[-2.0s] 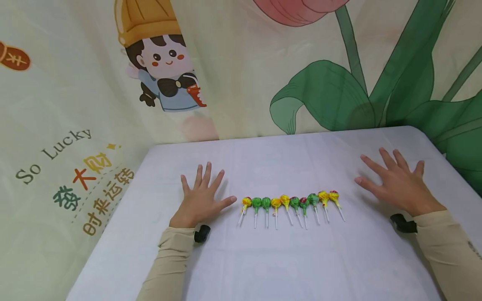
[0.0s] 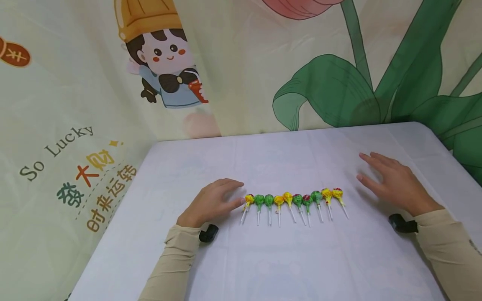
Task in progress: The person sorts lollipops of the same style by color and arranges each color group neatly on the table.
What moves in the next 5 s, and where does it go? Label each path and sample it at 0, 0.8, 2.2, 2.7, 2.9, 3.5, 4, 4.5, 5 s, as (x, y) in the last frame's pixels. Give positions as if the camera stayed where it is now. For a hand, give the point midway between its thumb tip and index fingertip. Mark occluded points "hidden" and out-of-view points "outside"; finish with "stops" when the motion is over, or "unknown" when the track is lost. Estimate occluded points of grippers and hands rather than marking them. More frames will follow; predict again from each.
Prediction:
right hand: (344, 167) (336, 175) (323, 186) (322, 190) stops

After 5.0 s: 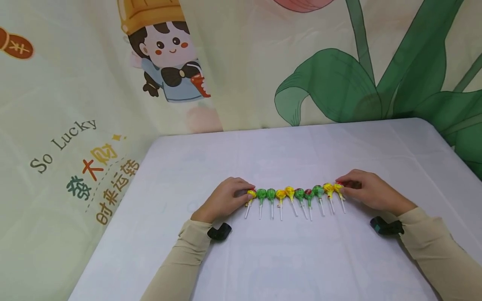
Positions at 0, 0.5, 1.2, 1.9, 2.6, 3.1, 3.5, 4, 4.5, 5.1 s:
yellow lollipop: (339, 191) (337, 189) (335, 178) (332, 172) (325, 161) (320, 155) (317, 152) (310, 150) (306, 150) (301, 150)
right hand: (323, 186) (323, 184) (320, 174) (316, 169) (311, 159) (307, 152) (302, 150) (296, 147) (292, 147) (287, 147)

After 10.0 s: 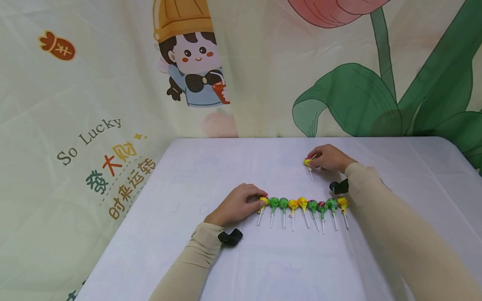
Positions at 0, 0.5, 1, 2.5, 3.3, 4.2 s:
yellow lollipop: (263, 204) (263, 204) (263, 204) (263, 204) (262, 203) (258, 194)
left hand: (254, 199) (254, 199) (254, 199) (253, 198) (252, 197) (247, 188)
right hand: (294, 161) (295, 160) (298, 160) (319, 175) (326, 186) (328, 189)

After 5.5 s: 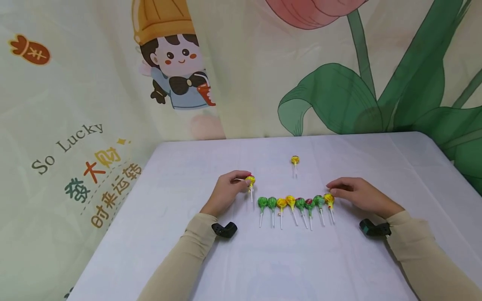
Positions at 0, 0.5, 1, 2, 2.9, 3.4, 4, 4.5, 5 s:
yellow lollipop: (251, 184) (254, 176) (261, 170) (274, 158) (282, 160) (285, 160) stops
left hand: (238, 177) (241, 169) (249, 163) (261, 152) (270, 154) (273, 155) stops

